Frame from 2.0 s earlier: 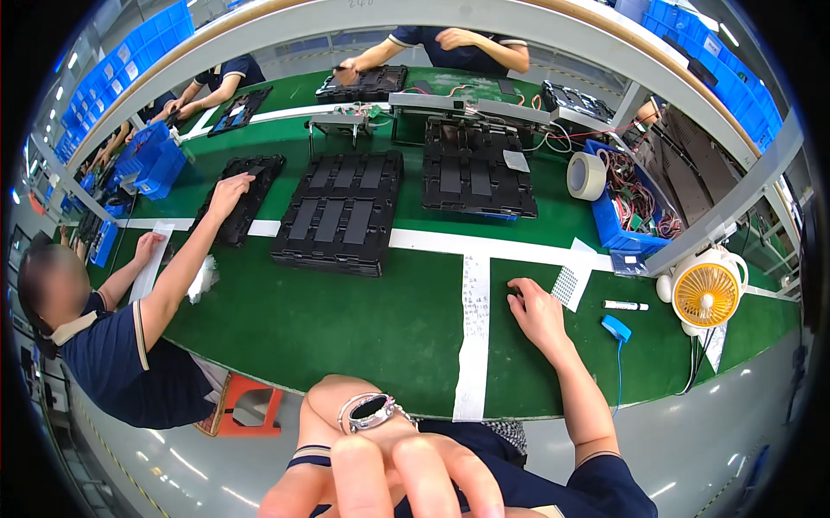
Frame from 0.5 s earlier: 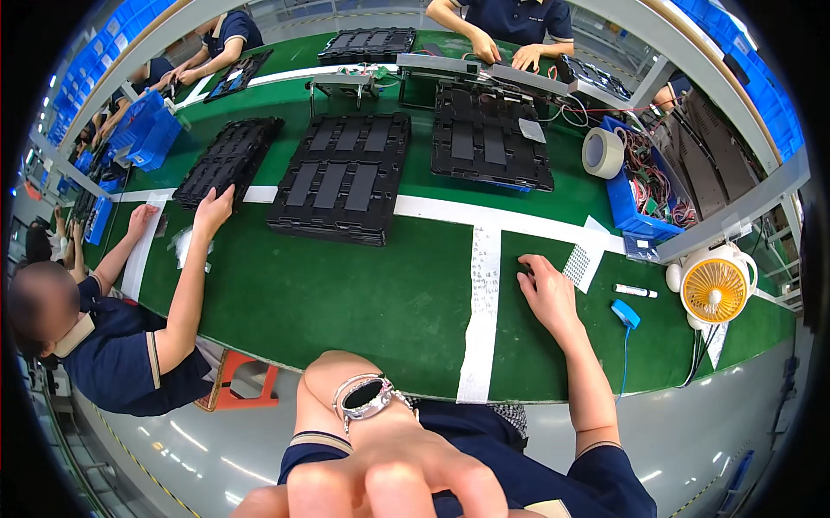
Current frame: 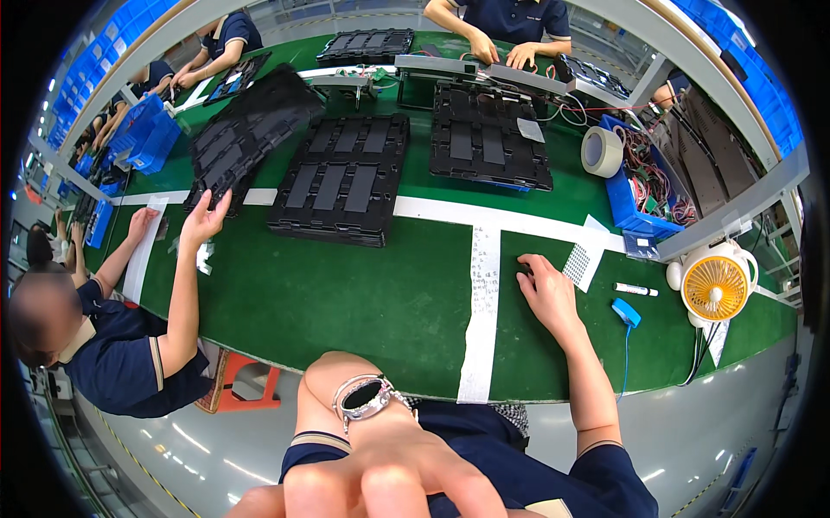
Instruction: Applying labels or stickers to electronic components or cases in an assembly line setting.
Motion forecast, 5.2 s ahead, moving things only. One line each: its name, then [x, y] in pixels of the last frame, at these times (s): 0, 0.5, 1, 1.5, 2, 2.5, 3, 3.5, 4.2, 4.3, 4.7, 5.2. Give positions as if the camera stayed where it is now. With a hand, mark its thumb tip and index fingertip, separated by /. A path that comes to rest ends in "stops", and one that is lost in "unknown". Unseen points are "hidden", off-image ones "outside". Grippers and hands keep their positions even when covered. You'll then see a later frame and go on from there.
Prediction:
black plastic tray: [253, 132] [253, 132] [253, 132] [253, 132] [253, 132] [253, 132] [253, 132] [253, 132] [327, 214] [327, 219] [371, 257] [490, 313]
dark gray rectangular panel: hidden [276, 219] [276, 219] [276, 219] [276, 219] [276, 219] [276, 219] [276, 219] [268, 229] [266, 230] [288, 233] [460, 261]
dark gray rectangular panel: hidden [286, 190] [286, 190] [286, 190] [286, 190] [286, 190] [286, 190] [286, 190] [282, 201] [283, 203] [320, 203] [497, 267]
dark gray rectangular panel: hidden [296, 164] [296, 164] [296, 164] [296, 164] [296, 164] [296, 164] [296, 164] [298, 174] [297, 177] [351, 174] [531, 272]
dark gray rectangular panel: hidden [343, 222] [343, 222] [343, 222] [343, 222] [343, 222] [343, 222] [343, 222] [329, 240] [325, 243] [344, 296] [455, 352]
strip of small dark stickers: hidden hidden hidden hidden hidden hidden hidden [287, 313] hidden hidden hidden [422, 350]
right hand: [523, 275]/[526, 262] [522, 276]/[525, 263] [522, 277]/[525, 263] [521, 277]/[524, 262] [521, 278]/[524, 263] [521, 279]/[525, 263] [519, 276]/[523, 261] [516, 277]/[521, 261] [517, 277]/[521, 260] [517, 277]/[522, 260] [562, 241]/[560, 238] [582, 236]/[570, 236]

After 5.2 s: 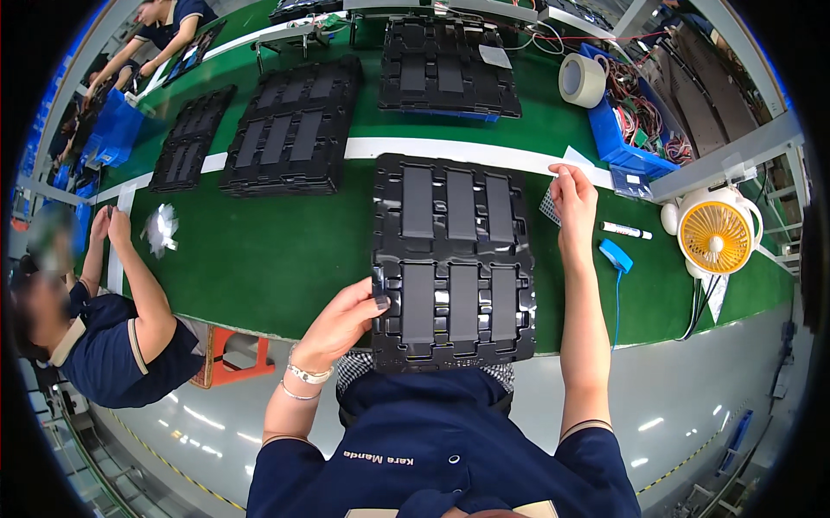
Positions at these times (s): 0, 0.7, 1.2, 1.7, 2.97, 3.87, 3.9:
dark gray rectangular panel: [418, 201] [417, 215] [416, 210] [416, 210] [418, 216] [416, 185] [412, 184]
strip of small dark stickers: [383, 302] [393, 267] [441, 257] [439, 261] [423, 251] [413, 214] [415, 216]
left hand: [385, 301]/[403, 283] [392, 267]/[397, 244] [445, 257]/[441, 256] [443, 261]/[439, 261] [411, 249]/[421, 222] [411, 209]/[406, 179] [411, 210]/[407, 181]
right hand: [562, 170]/[548, 170] [498, 207]/[495, 215] [454, 262]/[454, 263] [452, 264]/[451, 263] [467, 234]/[469, 254] stops

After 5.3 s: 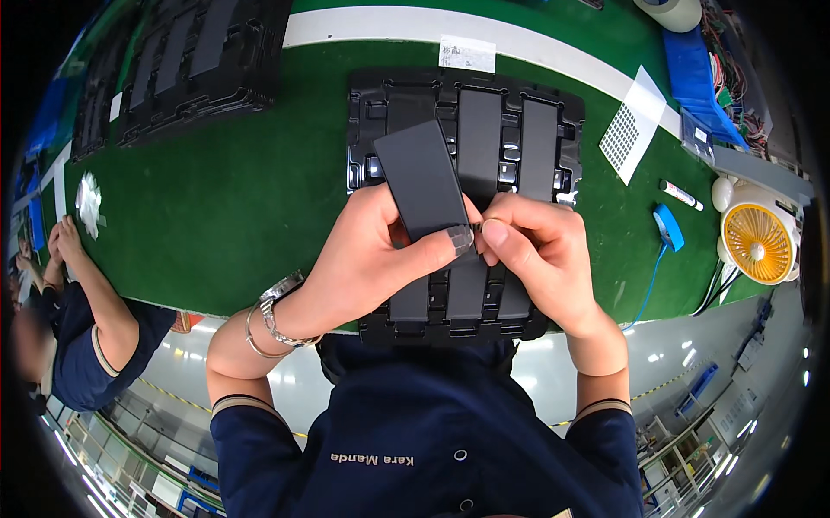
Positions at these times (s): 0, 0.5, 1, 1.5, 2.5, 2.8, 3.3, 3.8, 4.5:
dark gray rectangular panel: [423, 184] [427, 188] [426, 187] [424, 186] [352, 116] [327, 71] [368, 106] [404, 129] [416, 137]
strip of small dark stickers: [460, 237] [459, 242] [460, 241] [452, 234] hidden hidden hidden [393, 146] [493, 215]
left hand: [454, 242]/[464, 227] [449, 243]/[463, 231] [452, 242]/[464, 230] [449, 236]/[460, 222] [355, 126]/[370, 93] [328, 89]/[334, 51] [345, 122]/[343, 72] [376, 144]/[400, 93] [496, 222]/[496, 204]
right hand: [483, 230]/[483, 242] [481, 231]/[483, 245] [480, 230]/[480, 245] [482, 217]/[495, 231] [482, 117]/[499, 127] [466, 131]/[478, 134] [519, 132]/[526, 140] [531, 142]/[535, 148] [513, 220]/[511, 219]

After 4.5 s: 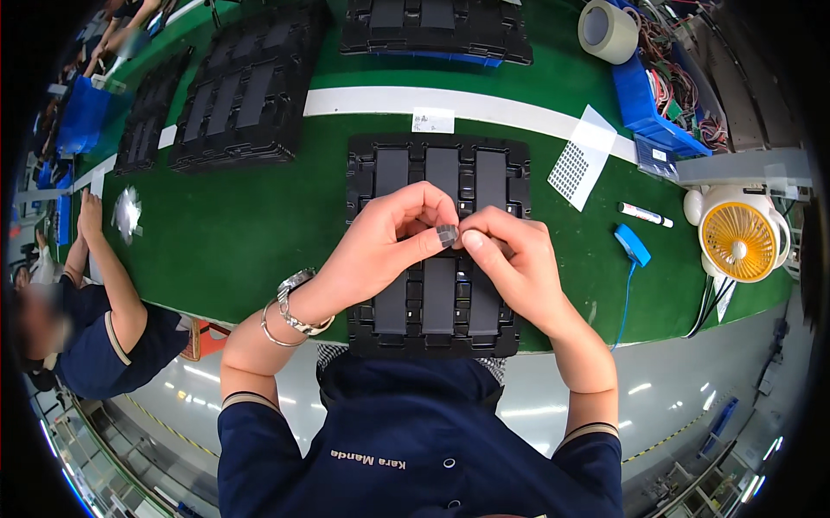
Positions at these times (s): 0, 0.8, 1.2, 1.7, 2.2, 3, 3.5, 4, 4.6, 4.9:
dark gray rectangular panel: [442, 181] [442, 181] [442, 181] [447, 186] [440, 181] [430, 193] [436, 198] [436, 200] [436, 201] [434, 191]
strip of small dark stickers: [447, 234] [444, 255] [446, 258] [452, 231] [447, 205] [446, 242] [451, 249] [449, 252] [448, 253] [433, 235]
left hand: [449, 238]/[450, 226] [446, 259]/[438, 245] [444, 256]/[445, 246] [440, 222]/[454, 186] [442, 204]/[424, 147] [445, 242]/[453, 220] [443, 250]/[451, 231] [445, 250]/[452, 230] [445, 250]/[451, 229] [432, 242]/[449, 223]
right hand: [463, 237]/[465, 239] [453, 254]/[458, 256] [460, 257]/[476, 263] [485, 191]/[483, 209] [491, 194]/[487, 210] [469, 227]/[470, 236] [469, 233]/[468, 239] [468, 235]/[471, 244] [464, 236]/[470, 243] [481, 209]/[490, 218]

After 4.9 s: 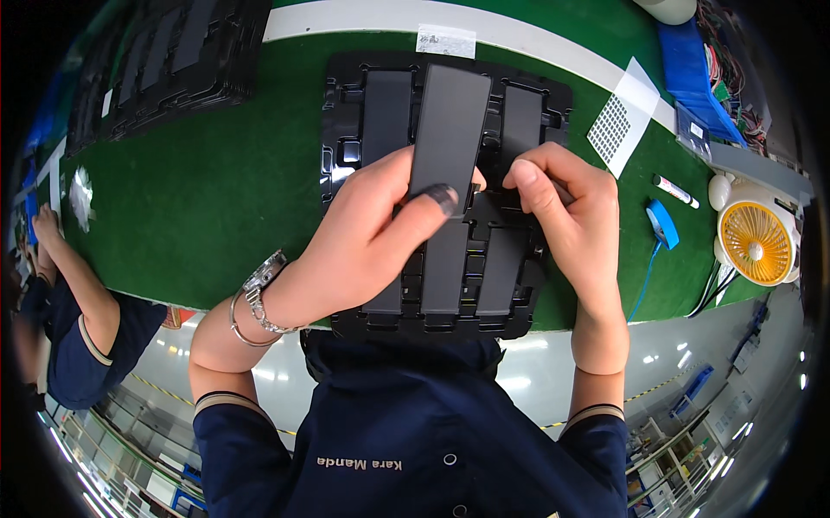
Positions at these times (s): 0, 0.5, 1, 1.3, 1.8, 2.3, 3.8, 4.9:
dark gray rectangular panel: [449, 140] [463, 120] stops
dark gray rectangular panel: [521, 128] [521, 128] [521, 128] [521, 128] [521, 128] [521, 128] [451, 113] [477, 148]
strip of small dark stickers: [442, 198] [465, 162] [465, 183] [461, 203] [466, 216] [468, 226] [463, 180] [480, 222]
left hand: [441, 210]/[464, 182] [447, 165]/[448, 87] [447, 182]/[469, 138] [457, 206]/[457, 188] [463, 218]/[457, 199] [464, 228]/[461, 213] [469, 172]/[475, 138] [483, 222]/[493, 190]
right hand: [510, 167]/[516, 177] [551, 143]/[543, 158] [514, 171]/[516, 175] [481, 206]/[485, 204] [481, 211]/[480, 218] [483, 220]/[494, 225] [536, 179]/[529, 189] [515, 201]/[512, 215]

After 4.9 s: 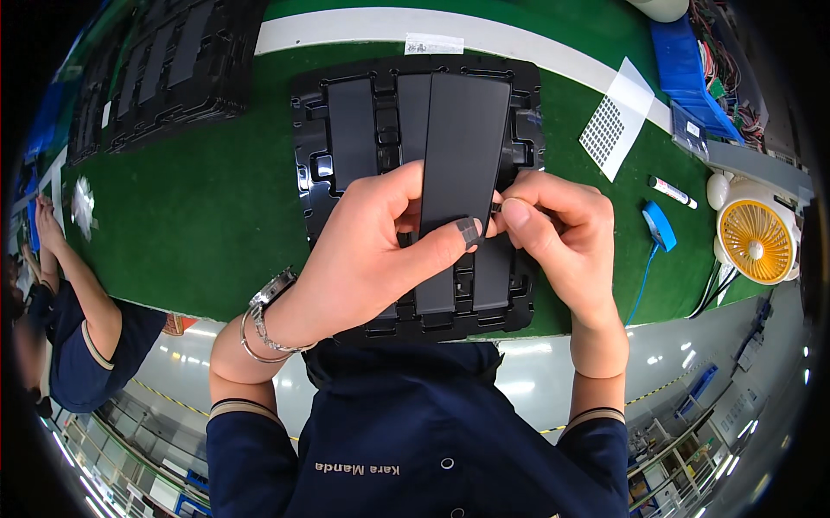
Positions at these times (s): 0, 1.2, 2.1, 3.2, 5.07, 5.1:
dark gray rectangular panel: [462, 158] [454, 155] [486, 128] [493, 127] stops
dark gray rectangular panel: [377, 297] [377, 297] [377, 297] [377, 297] [424, 154] [425, 155]
strip of small dark stickers: [468, 231] [462, 220] [480, 155] [478, 221] [431, 216] [432, 218]
left hand: [471, 230]/[480, 198] [465, 220]/[475, 190] [464, 157]/[478, 79] [487, 227]/[479, 219] [439, 210]/[455, 183] [439, 213]/[457, 192]
right hand: [503, 209]/[501, 222] [497, 191]/[507, 195] [580, 135]/[563, 155] [489, 225]/[498, 223] [503, 203]/[501, 219] [500, 205]/[498, 220]

